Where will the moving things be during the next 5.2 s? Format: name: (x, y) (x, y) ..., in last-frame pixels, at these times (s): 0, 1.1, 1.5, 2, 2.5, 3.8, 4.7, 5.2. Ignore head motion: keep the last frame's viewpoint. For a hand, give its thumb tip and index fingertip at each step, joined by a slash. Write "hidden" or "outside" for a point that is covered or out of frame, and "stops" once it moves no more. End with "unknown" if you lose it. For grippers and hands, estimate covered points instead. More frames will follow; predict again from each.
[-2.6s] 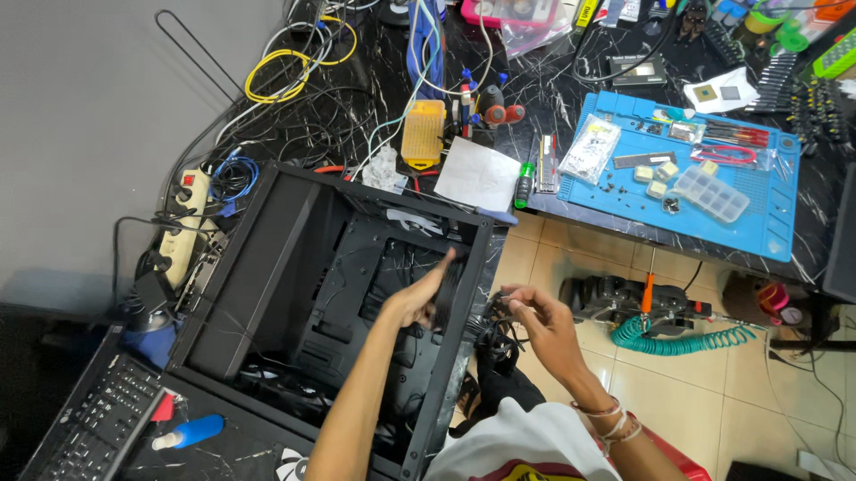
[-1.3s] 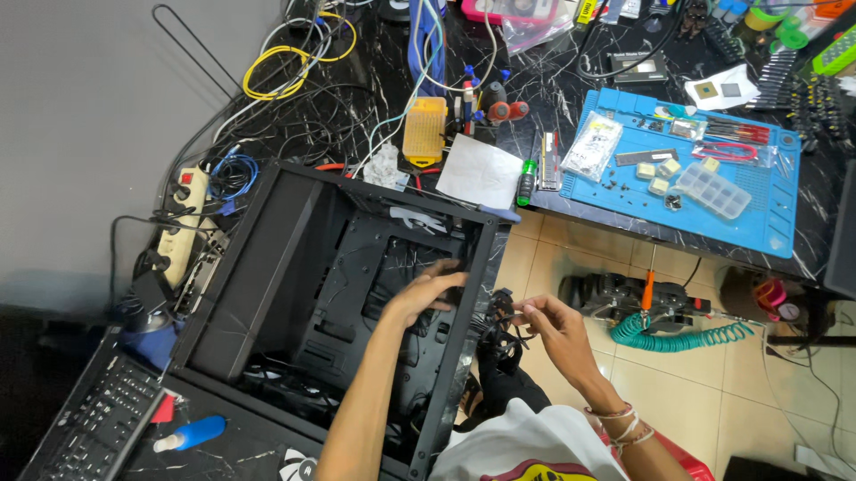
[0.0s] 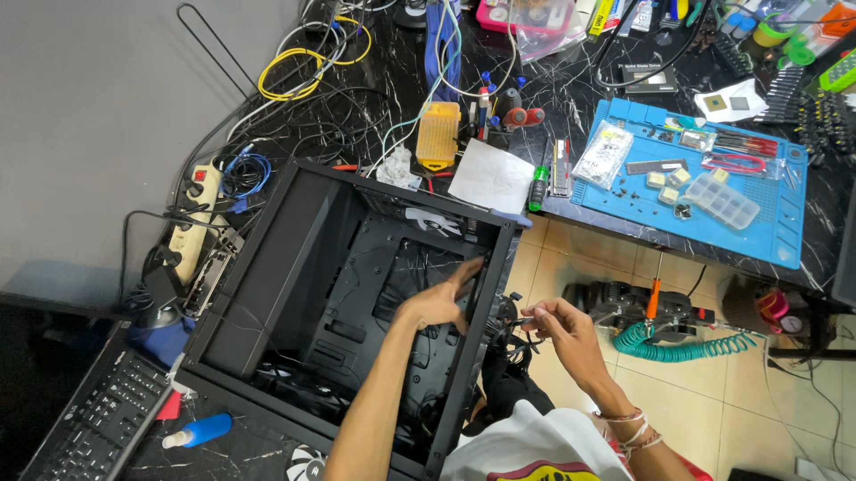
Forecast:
black case fan with white blades: (468, 291) (465, 281) (464, 279) (460, 281) (456, 276) (465, 285) (463, 280) (463, 278)
left hand: (469, 351)/(481, 268) (444, 313)/(474, 275) (436, 312)/(469, 272) (440, 326)/(458, 266) (476, 303)/(446, 291) (459, 332)/(472, 279) (440, 315)/(468, 279) (435, 309)/(465, 281)

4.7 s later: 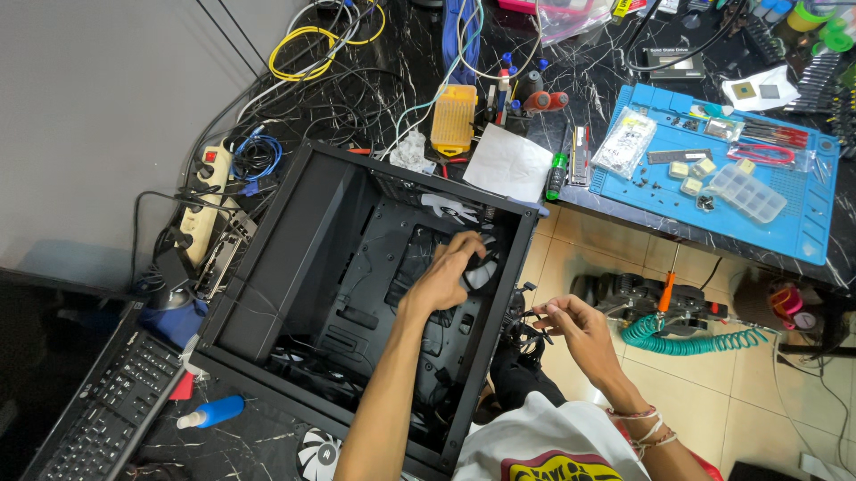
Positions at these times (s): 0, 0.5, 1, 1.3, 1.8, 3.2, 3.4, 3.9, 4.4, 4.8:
left hand: (454, 302)/(484, 267) (450, 297)/(481, 268) (453, 297)/(480, 266) (454, 306)/(483, 267) (455, 306)/(487, 266) (493, 289)/(508, 257) (511, 270)/(510, 258) (495, 263)/(497, 256) (463, 251)/(475, 245) (479, 261)/(489, 247)
right hand: (551, 314)/(543, 319) (549, 315)/(541, 320) (547, 316)/(539, 320) (548, 316)/(540, 321) (548, 317)/(541, 322) (545, 314)/(539, 320) (548, 314)/(541, 320) (560, 318)/(552, 322) (567, 322)/(559, 326) (560, 320)/(552, 324)

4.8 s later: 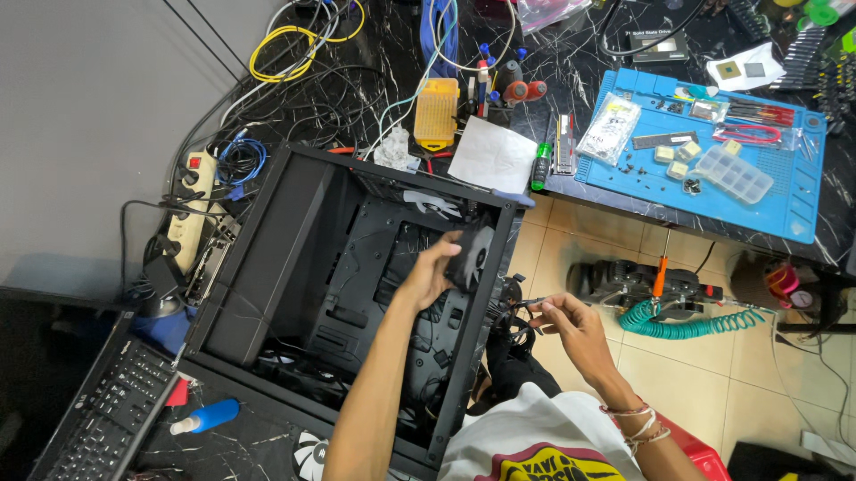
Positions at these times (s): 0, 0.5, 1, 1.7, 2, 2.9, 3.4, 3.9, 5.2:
black case fan with white blades: (468, 258) (462, 254) (449, 252) (447, 273) (445, 264) (462, 290) (424, 267) (403, 266) (468, 274)
left hand: (462, 256)/(472, 241) (474, 282)/(455, 247) (463, 280)/(437, 242) (437, 237)/(453, 258) (435, 235)/(445, 251) (492, 247)/(474, 276) (438, 234)/(438, 274) (401, 221)/(445, 262) (491, 243)/(476, 261)

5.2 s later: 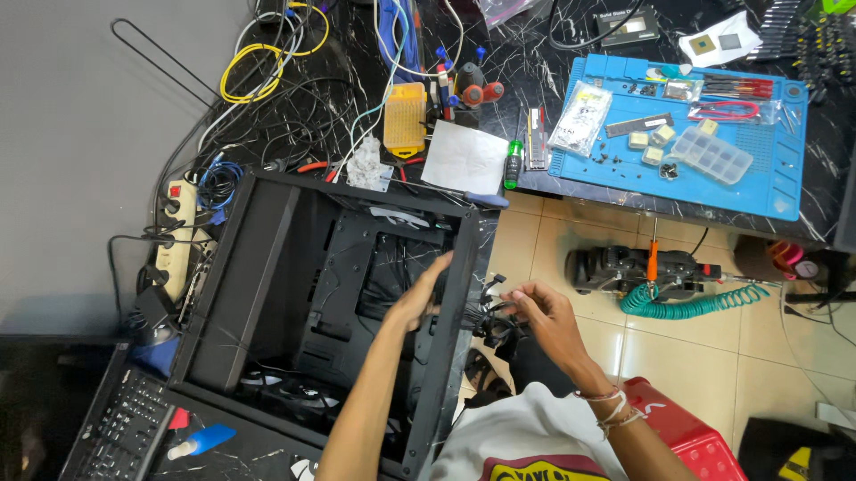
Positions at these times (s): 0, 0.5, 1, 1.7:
black case fan with white blades: (440, 283) (399, 281) (316, 304) (429, 279)
left hand: (456, 254)/(451, 268) (420, 308)/(382, 270) (360, 306)/(282, 301) (439, 285)/(439, 274)
right hand: (514, 301)/(506, 304) (537, 276)/(528, 280) (531, 263)/(525, 269) (517, 269)/(511, 269)

